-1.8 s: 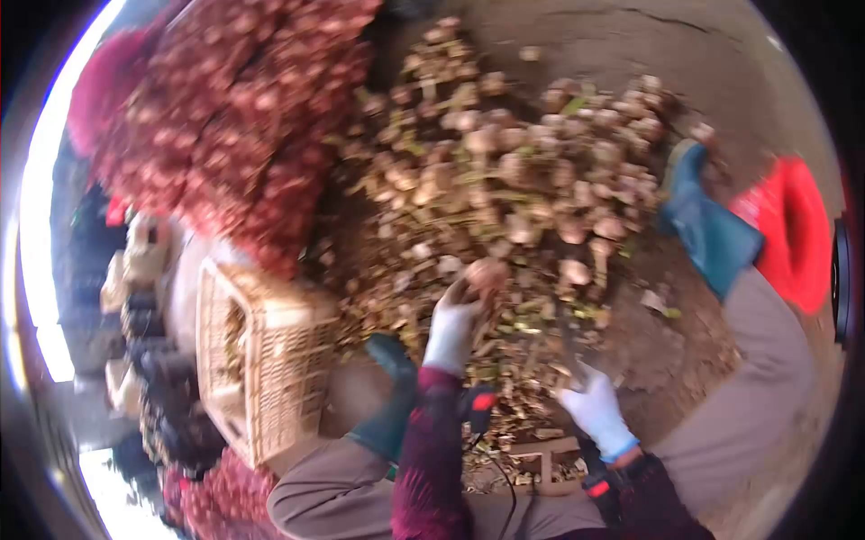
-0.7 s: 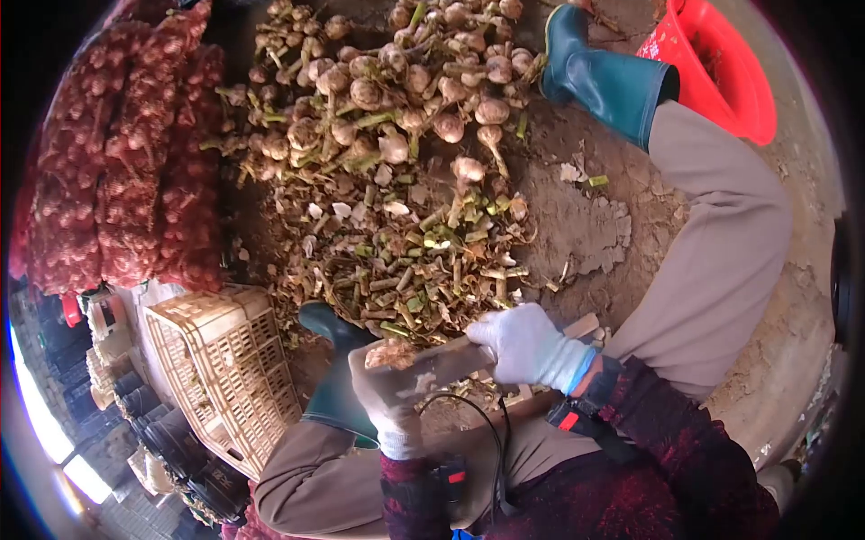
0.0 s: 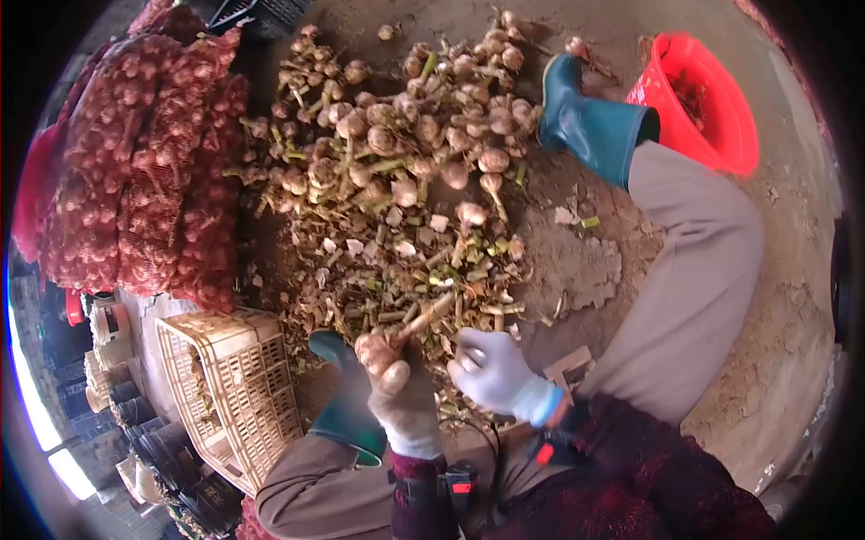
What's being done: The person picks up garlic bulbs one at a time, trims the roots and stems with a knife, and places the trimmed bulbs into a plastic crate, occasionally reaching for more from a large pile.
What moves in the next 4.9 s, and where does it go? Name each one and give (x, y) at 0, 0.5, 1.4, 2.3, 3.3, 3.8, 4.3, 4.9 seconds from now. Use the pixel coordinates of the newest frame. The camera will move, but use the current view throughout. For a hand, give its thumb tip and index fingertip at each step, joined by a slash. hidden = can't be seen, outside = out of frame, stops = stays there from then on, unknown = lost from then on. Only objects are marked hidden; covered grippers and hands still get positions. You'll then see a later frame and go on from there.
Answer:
knife: (457, 350) (438, 314) (446, 356) (469, 327) (461, 336) (472, 291) (481, 279) (430, 404)
garlic bulb: (377, 354) (190, 450) hidden hidden hidden hidden hidden hidden
garlic bulb: hidden hidden (416, 329) (380, 393) (348, 360) hidden hidden hidden
garlic bulb: hidden hidden hidden hidden (375, 194) (365, 175) (321, 217) (418, 390)
left hand: (403, 366)/(380, 347) (248, 322)/(242, 304) (440, 384)/(405, 325) (411, 398)/(363, 365) (379, 352)/(354, 342) (347, 172)/(360, 172) (332, 238)/(322, 225) (436, 389)/(383, 353)
right hand: (452, 362)/(465, 361) (460, 371)/(464, 359) (504, 367)/(499, 352) (500, 350)/(500, 345) (471, 357)/(474, 349) (480, 337)/(490, 322) (490, 328)/(495, 322) (496, 397)/(491, 378)

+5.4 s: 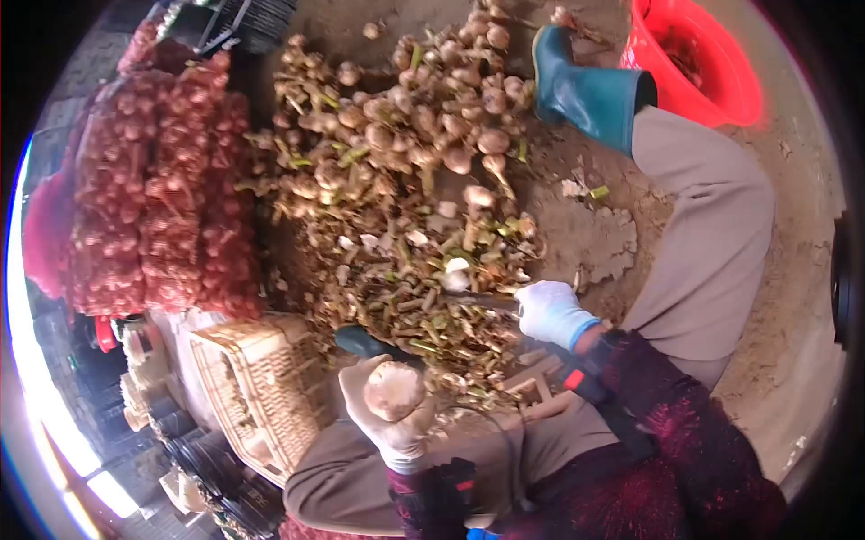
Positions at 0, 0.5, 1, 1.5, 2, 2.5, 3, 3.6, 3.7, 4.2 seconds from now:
knife: (481, 301) (477, 290) (460, 297) (485, 255) (437, 379) (443, 367) (468, 317) (483, 301) (482, 294) (494, 244)
garlic bulb: (393, 389) (400, 318) (217, 432) hidden hidden hidden hidden hidden hidden hidden
garlic bulb: hidden hidden hidden (388, 191) (397, 357) (403, 355) (383, 341) (233, 419) (233, 419) hidden
left hand: (421, 394)/(380, 364) (426, 340)/(401, 309) (242, 359)/(239, 329) (401, 202)/(374, 192) (425, 368)/(390, 337) (418, 360)/(392, 349) (416, 345)/(381, 320) (277, 321)/(260, 309) (283, 238)/(264, 226) (363, 171)/(354, 163)
right hand: (523, 315)/(524, 313) (477, 335)/(491, 335) (485, 338)/(491, 329) (495, 295)/(508, 293) (500, 372)/(499, 358) (495, 351)/(490, 341) (485, 340)/(491, 334) (492, 337)/(493, 325) (491, 328)/(496, 319) (502, 299)/(508, 298)

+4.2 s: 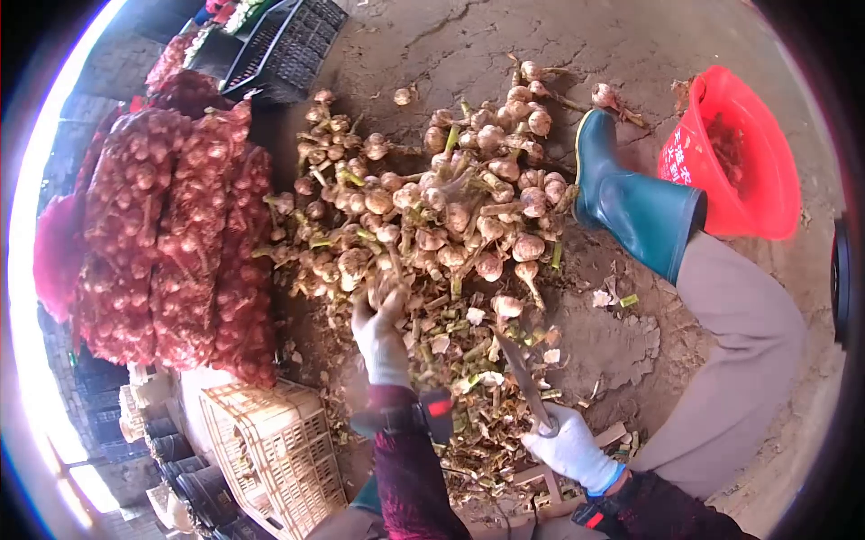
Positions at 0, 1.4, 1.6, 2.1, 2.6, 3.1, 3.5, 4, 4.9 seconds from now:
knife: (523, 379) (467, 443) (450, 495) (509, 443) (501, 432) (504, 397) (505, 430) (466, 521) (501, 445)
garlic bulb: (387, 290) (398, 519) (417, 485) (420, 465) (281, 494) hidden hidden hidden hidden
garlic bulb: (354, 263) (354, 263) (354, 263) (354, 263) (354, 263) (360, 259) (378, 410) (431, 507) (409, 485)
left hand: (393, 292)/(383, 278) (433, 523)/(382, 498) (451, 498)/(401, 470) (450, 477)/(409, 446) (279, 497)/(268, 486) (369, 265)/(352, 254) (401, 427)/(377, 390) (459, 517)/(412, 477) (446, 491)/(393, 459)
right hand: (526, 437)/(532, 433) (513, 463)/(511, 452) (507, 486)/(506, 478) (506, 465)/(515, 459) (511, 454)/(520, 445) (508, 429)/(519, 425) (520, 458)/(529, 450) (528, 507)/(525, 499) (517, 469)/(517, 458)

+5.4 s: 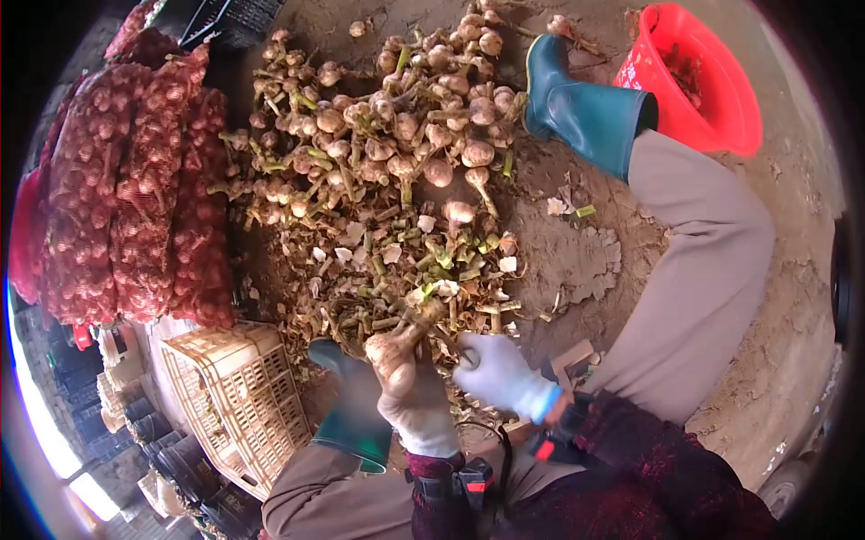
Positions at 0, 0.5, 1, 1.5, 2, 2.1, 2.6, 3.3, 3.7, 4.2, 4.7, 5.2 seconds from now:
knife: (453, 346) (445, 324) (467, 282) (428, 387) (430, 391) (433, 382) (452, 334) (459, 349) (457, 345) (471, 270) (486, 284) (475, 270)
garlic bulb: (388, 354) (180, 430) hidden hidden hidden hidden hidden hidden hidden hidden hidden hidden
garlic bulb: hidden hidden (347, 228) (387, 369) (401, 362) (396, 362) (382, 373) (390, 354) hidden hidden hidden hidden
garlic bulb: hidden hidden hidden hidden hidden hidden hidden hidden hidden hidden (332, 218) (357, 208)
left hand: (403, 370)/(385, 344) (226, 323)/(228, 304) (364, 238)/(360, 224) (424, 397)/(389, 353) (400, 366)/(392, 350) (396, 366)/(386, 351) (420, 381)/(362, 349) (403, 374)/(383, 339) (195, 417)/(193, 392) (336, 192)/(328, 198) (344, 220)/(320, 212) (375, 211)/(349, 196)
right hand: (463, 366)/(469, 363) (465, 366)/(474, 357) (474, 329)/(480, 326) (495, 389)/(497, 376) (496, 386)/(490, 371) (494, 380)/(488, 365) (494, 370)/(491, 359) (471, 370)/(478, 362) (471, 368)/(471, 344) (466, 316)/(479, 313) (489, 338)/(500, 334) (486, 323)/(489, 314)

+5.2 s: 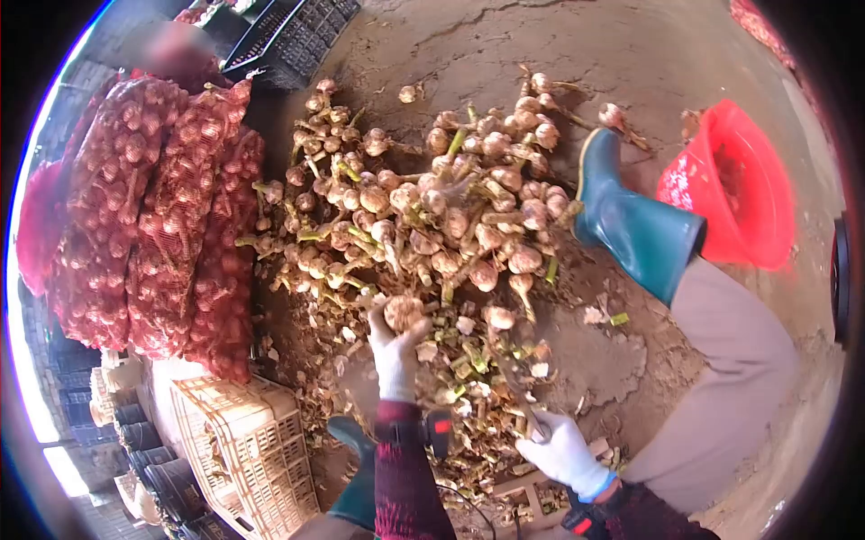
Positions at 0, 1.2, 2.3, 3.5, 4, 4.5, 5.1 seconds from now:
knife: (516, 390) (487, 448) (492, 400) (469, 469) (494, 460) (491, 453) (504, 394)
garlic bulb: (403, 313) (409, 496) hidden hidden hidden hidden hidden
garlic bulb: hidden hidden (316, 269) (427, 495) (418, 486) (376, 491) hidden
garlic bulb: hidden hidden hidden (358, 298) (358, 298) (358, 298) (345, 271)
left hand: (423, 321)/(394, 297) (440, 500)/(393, 477) (326, 271)/(326, 270) (448, 501)/(418, 479) (453, 493)/(415, 458) (366, 503)/(355, 482) (356, 270)/(344, 276)
right hand: (521, 442)/(524, 431) (519, 478)/(515, 465) (494, 443)/(508, 441) (521, 471)/(520, 463) (504, 480)/(508, 471) (500, 476)/(502, 460) (502, 440)/(517, 439)

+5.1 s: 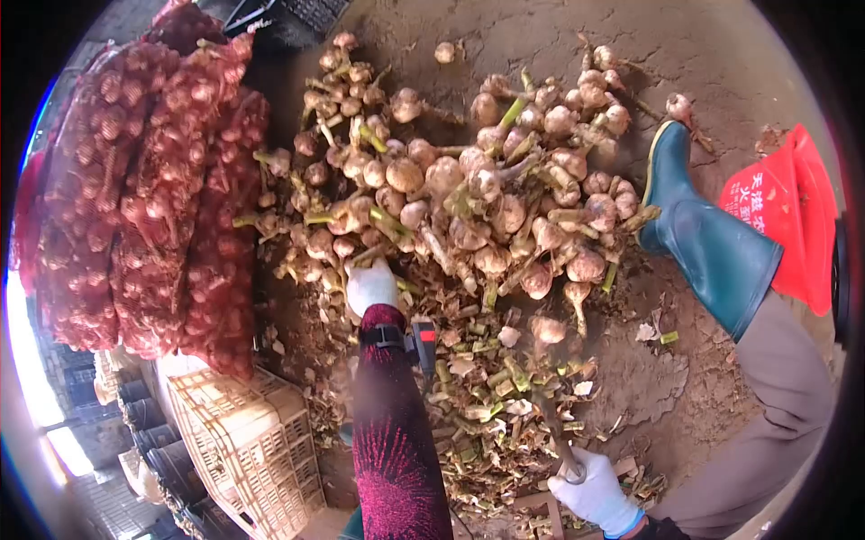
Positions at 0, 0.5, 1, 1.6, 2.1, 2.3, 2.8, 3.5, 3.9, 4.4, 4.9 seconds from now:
knife: (556, 429) (541, 490) outside (536, 500) (522, 465) (546, 493) (569, 427) outside (521, 476) (539, 509) (535, 511)
garlic bulb: (365, 263) (482, 518) outside outside (323, 537) outside hidden hidden hidden hidden hidden
garlic bulb: hidden hidden hidden hidden hidden hidden (436, 280) outside outside (454, 535) hidden
left hand: (377, 260)/(362, 266) (502, 507)/(455, 465) outside/(455, 533) outside/(440, 538) (322, 538)/(314, 496) (280, 470)/(279, 429) (446, 319)/(417, 273) outside/(469, 534) outside outside/(455, 517) outside
right hand: (549, 483)/(565, 481) (567, 513)/(575, 502) outside/(551, 532) (545, 522)/(543, 503) (542, 512)/(541, 492) (552, 524)/(553, 515) (571, 482)/(576, 478) outside/(566, 539) (570, 495)/(567, 483) outside/(548, 533) (541, 527)/(539, 504)

